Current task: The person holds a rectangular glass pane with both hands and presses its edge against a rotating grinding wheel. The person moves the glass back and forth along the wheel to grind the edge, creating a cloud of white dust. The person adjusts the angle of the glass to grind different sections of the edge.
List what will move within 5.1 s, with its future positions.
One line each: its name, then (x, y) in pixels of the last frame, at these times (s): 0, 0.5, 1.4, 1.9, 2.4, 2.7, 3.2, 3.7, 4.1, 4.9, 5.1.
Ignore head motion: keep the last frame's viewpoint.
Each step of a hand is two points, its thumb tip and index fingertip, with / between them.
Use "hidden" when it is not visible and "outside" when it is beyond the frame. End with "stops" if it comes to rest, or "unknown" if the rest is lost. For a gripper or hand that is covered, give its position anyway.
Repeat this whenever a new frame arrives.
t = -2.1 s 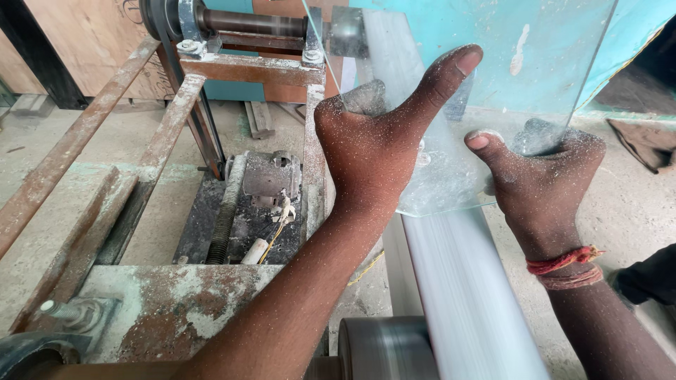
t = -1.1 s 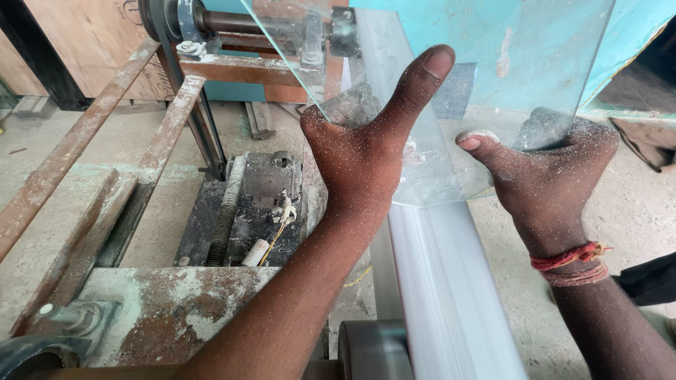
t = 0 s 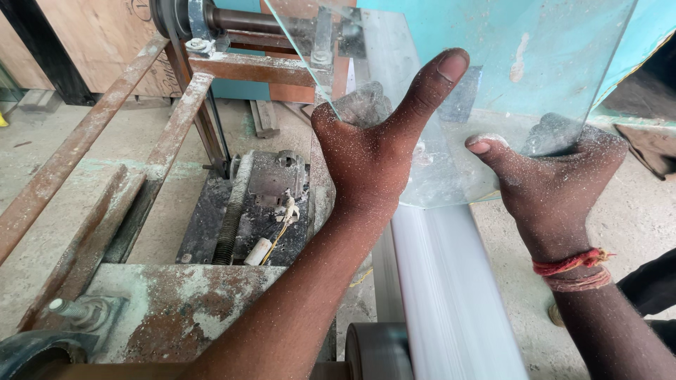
clear glass pane with rounded corners: (455, 66) (442, 61) (441, 62) (430, 60) (426, 59) (432, 60) (423, 59) (432, 61) (428, 61) (452, 65) (450, 66)
left hand: (452, 86)/(419, 62) (447, 79)/(402, 53) (443, 84)/(389, 52) (439, 68)/(394, 46) (439, 64)/(397, 46) (442, 67)/(402, 45) (439, 69)/(404, 46) (448, 60)/(392, 42) (444, 61)/(389, 45) (459, 72)/(433, 60) (459, 73)/(432, 61)
right hand: (473, 145)/(514, 140) (467, 141)/(504, 137) (464, 146)/(510, 149) (459, 130)/(499, 145) (461, 129)/(495, 151) (466, 127)/(500, 143) (461, 131)/(494, 143) (464, 131)/(498, 144) (459, 135)/(495, 139) (467, 135)/(495, 155) (466, 134)/(493, 150)

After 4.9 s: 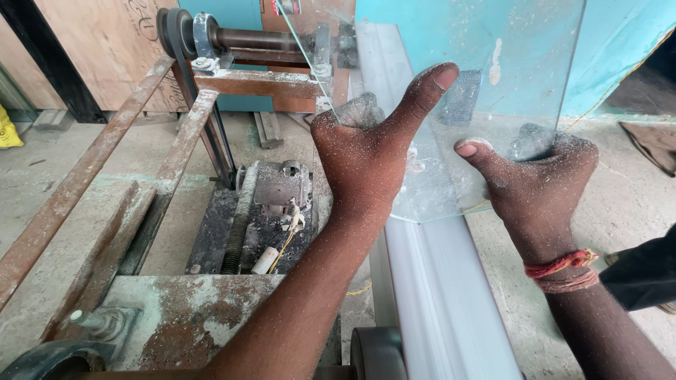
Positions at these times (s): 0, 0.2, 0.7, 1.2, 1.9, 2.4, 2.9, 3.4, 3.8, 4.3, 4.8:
left hand: (444, 88)/(420, 76) (445, 88)/(420, 77) (448, 92)/(421, 76) (449, 89)/(424, 81) (452, 88)/(422, 78) (450, 89)/(415, 75) (451, 87)/(423, 77) (456, 81)/(428, 71) (454, 85)/(425, 77) stops

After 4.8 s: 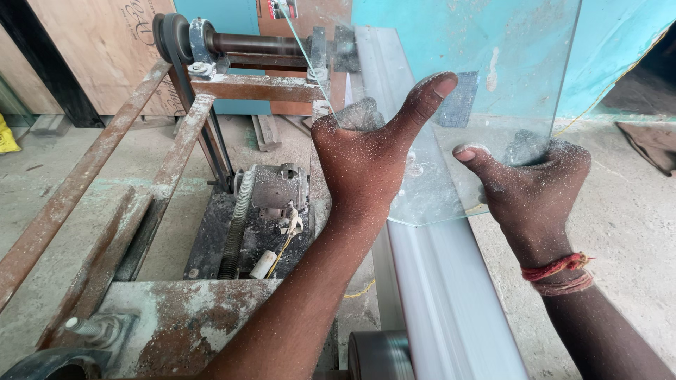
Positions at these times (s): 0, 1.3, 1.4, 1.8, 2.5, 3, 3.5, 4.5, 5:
clear glass pane with rounded corners: (437, 84) (439, 83) (437, 83) (440, 84) (446, 85) stops
left hand: (444, 95)/(417, 85) (444, 97)/(423, 87) (446, 94)/(428, 78) (446, 97)/(425, 84) (452, 96)/(432, 87) (453, 94)/(436, 86) (454, 91)/(437, 88) (451, 92)/(434, 97) (451, 97)/(437, 82)

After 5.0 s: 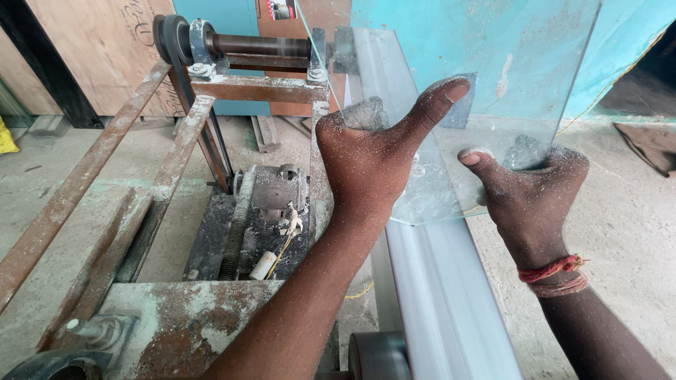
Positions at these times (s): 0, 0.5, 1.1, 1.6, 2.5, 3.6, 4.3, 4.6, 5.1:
clear glass pane with rounded corners: (449, 88) (446, 84) (446, 84) (446, 82) (423, 32) (392, 6) outside (333, 3) outside
left hand: (451, 99)/(437, 84) (446, 100)/(427, 103) (456, 96)/(436, 79) (454, 98)/(437, 80) (448, 90)/(411, 81) (441, 92)/(398, 87) (399, 120)/(334, 83) (368, 129)/(329, 96) (391, 95)/(344, 104)
right hand: (463, 152)/(488, 164) (465, 152)/(488, 163) (463, 151)/(487, 165) (465, 150)/(488, 169) (460, 153)/(489, 174) (459, 156)/(489, 176) (459, 175)/(494, 168) (453, 177)/(487, 158) (453, 161)/(488, 169)

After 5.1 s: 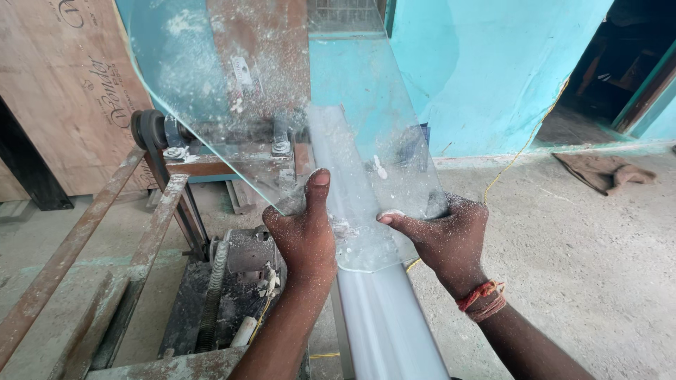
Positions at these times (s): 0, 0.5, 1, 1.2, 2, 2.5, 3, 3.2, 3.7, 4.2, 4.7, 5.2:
clear glass pane with rounded corners: (296, 111) (344, 108) (366, 110) (380, 109) (401, 112) (408, 115) (417, 117) (420, 116) (426, 120) (366, 109) (332, 110) (296, 118)
left hand: (324, 178)/(294, 181) (356, 170)/(335, 181) (375, 171)/(352, 175) (381, 175)/(358, 187) (394, 170)/(363, 186) (396, 170)/(364, 204) (399, 173)/(369, 194) (403, 169)/(371, 190) (403, 173)/(365, 217) (372, 176)/(346, 190) (350, 183)/(312, 177) (329, 188)/(286, 191)
right hand: (384, 220)/(414, 222) (392, 218)/(415, 234) (402, 221)/(419, 236) (403, 224)/(421, 239) (406, 225)/(422, 238) (407, 227)/(426, 239) (409, 229)/(426, 246) (411, 229)/(425, 243) (414, 228)/(422, 237) (400, 227)/(419, 241) (394, 229)/(415, 230) (387, 231)/(412, 226)

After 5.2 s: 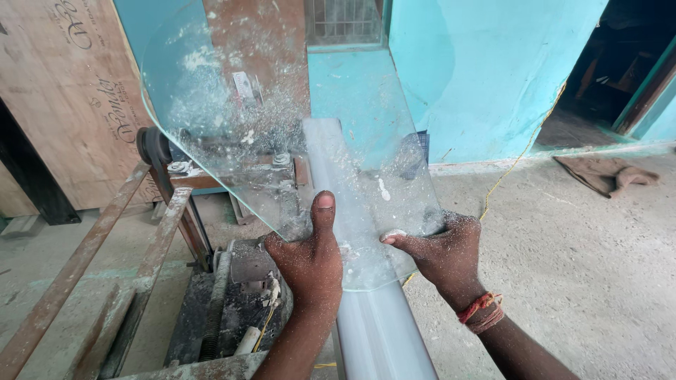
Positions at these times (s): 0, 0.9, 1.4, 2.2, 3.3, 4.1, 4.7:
clear glass pane with rounded corners: (294, 132) (264, 145) (265, 146) (336, 128) (337, 127) (323, 127) (324, 129)
left hand: (327, 201)/(285, 203) (302, 212)/(268, 214) (301, 212)/(268, 214) (352, 196)/(325, 193) (356, 200)/(317, 189) (347, 204)/(295, 194) (348, 206)/(298, 194)
right hand: (384, 240)/(410, 236) (373, 243)/(404, 236) (373, 244)/(400, 230) (392, 239)/(414, 245) (395, 242)/(420, 248) (391, 242)/(414, 243) (393, 244)/(415, 240)

